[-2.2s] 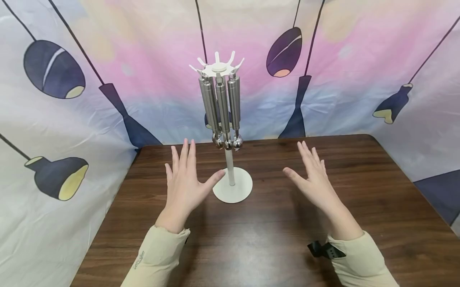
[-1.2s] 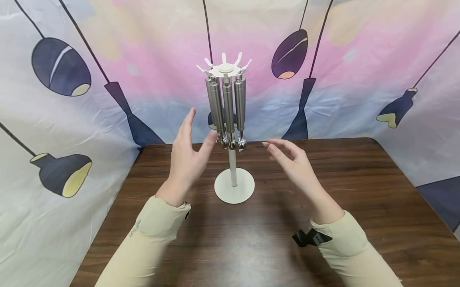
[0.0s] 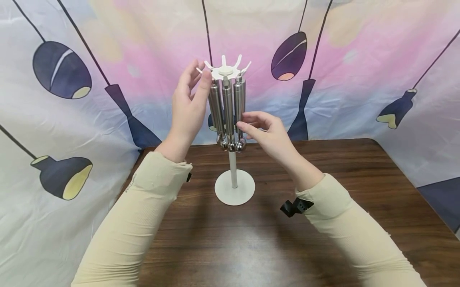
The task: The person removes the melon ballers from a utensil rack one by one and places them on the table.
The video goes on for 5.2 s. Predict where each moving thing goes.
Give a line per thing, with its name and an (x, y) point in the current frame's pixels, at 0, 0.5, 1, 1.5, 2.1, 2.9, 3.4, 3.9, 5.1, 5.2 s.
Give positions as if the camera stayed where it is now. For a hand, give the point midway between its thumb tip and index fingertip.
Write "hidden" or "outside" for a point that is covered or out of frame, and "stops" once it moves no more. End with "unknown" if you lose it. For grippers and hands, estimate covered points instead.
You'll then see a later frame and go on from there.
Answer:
steel melon baller with large round scoop: (240, 113) (240, 115) (247, 111) (262, 121) (273, 151) (272, 175) (271, 190) (269, 200) (267, 207) (267, 207)
right hand: (234, 120) (231, 120) (237, 116) (252, 125) (264, 151) (264, 174) (263, 188) (261, 198) (260, 204) (260, 204)

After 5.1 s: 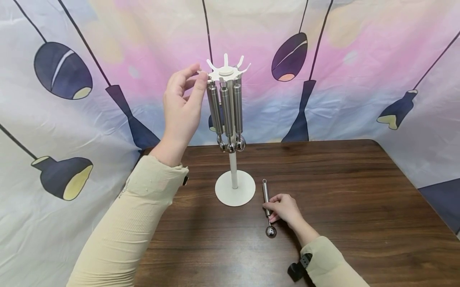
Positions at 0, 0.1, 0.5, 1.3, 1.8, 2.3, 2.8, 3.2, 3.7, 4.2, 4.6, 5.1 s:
steel melon baller with oval scoop: (238, 113) (238, 113) (238, 113) (238, 113) (238, 113) (238, 113) (243, 112) (242, 112) (249, 107) (262, 113) (268, 130) (271, 149)
left hand: (197, 69) (197, 69) (197, 69) (200, 71) (204, 71) (209, 72) (208, 72) (198, 69) stops
right hand: (260, 205) (260, 205) (260, 202) (256, 177) (255, 153) (249, 130) (237, 119) (236, 117) (242, 113) (252, 120) (259, 135) (264, 152)

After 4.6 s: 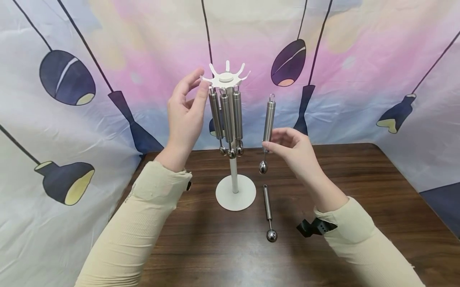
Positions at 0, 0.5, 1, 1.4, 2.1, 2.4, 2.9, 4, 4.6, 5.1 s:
steel melon baller with oval scoop: (268, 133) (271, 151) (276, 168) (278, 181) (280, 200) (279, 206) (279, 211) stops
right hand: (260, 139) (264, 155) (270, 171) (273, 183) (275, 200) (275, 205) (274, 211) (275, 211) (274, 209) (271, 195)

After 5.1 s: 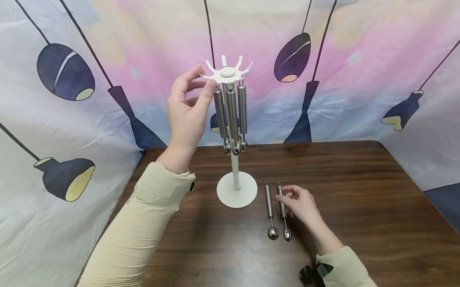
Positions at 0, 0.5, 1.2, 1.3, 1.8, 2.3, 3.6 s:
steel melon baller with oval scoop: (243, 115) (243, 115) (243, 115) (243, 115) (243, 115) (244, 115) (255, 109)
left hand: (203, 73) (203, 73) (209, 74) (209, 74) (209, 72) (198, 65) (199, 68)
right hand: (274, 193) (268, 178) (258, 152) (257, 147) (244, 126) (240, 118) (250, 113)

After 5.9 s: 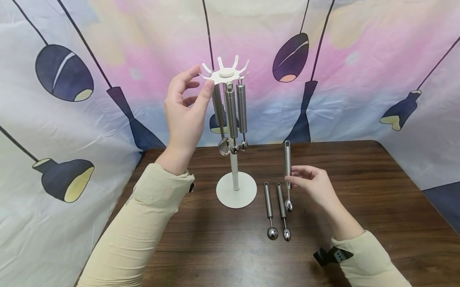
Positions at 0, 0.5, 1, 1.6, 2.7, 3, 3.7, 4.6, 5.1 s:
steel melon baller with oval scoop: (288, 175) (290, 190) (292, 201) (295, 206) stops
right hand: (283, 173) (285, 186) (286, 196) (289, 202) (289, 205) (289, 203) (282, 183) (254, 141) (240, 120)

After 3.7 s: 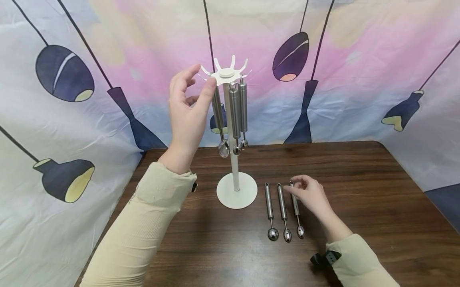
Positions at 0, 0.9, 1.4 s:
right hand: (284, 184) (255, 141) (241, 120)

